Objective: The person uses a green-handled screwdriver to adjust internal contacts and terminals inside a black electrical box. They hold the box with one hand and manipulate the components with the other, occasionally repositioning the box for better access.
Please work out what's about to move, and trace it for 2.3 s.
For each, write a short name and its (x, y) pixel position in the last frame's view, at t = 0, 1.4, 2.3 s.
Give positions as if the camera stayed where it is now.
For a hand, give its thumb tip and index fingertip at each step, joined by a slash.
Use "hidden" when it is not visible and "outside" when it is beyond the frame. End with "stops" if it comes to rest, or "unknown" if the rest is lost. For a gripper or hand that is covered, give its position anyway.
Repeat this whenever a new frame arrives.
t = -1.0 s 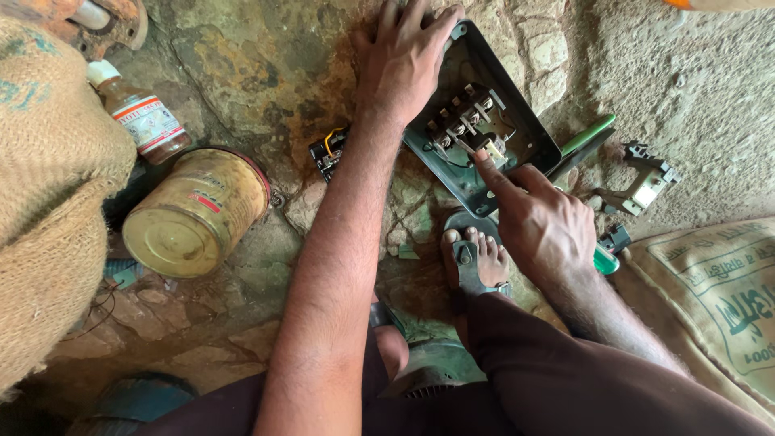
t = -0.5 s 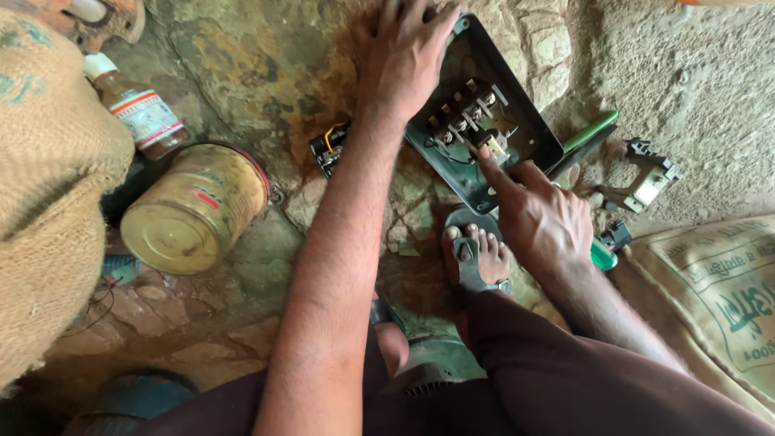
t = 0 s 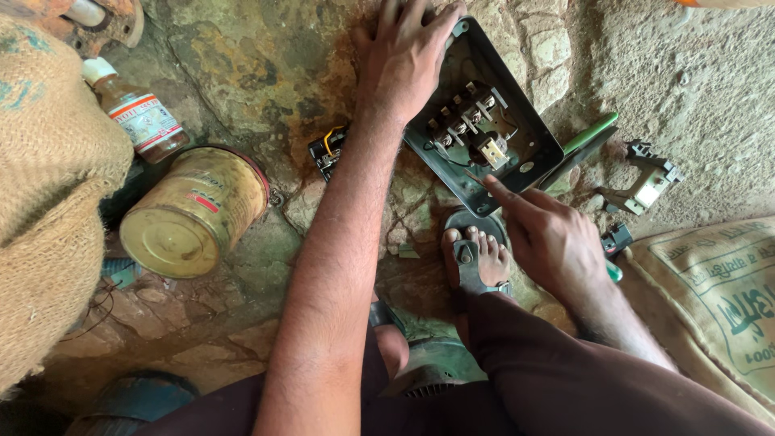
green-handled screwdriver: (542, 220) (589, 211) (581, 213)
right hand: (512, 212)/(491, 180) (555, 187)/(543, 166) (548, 192)/(543, 172)

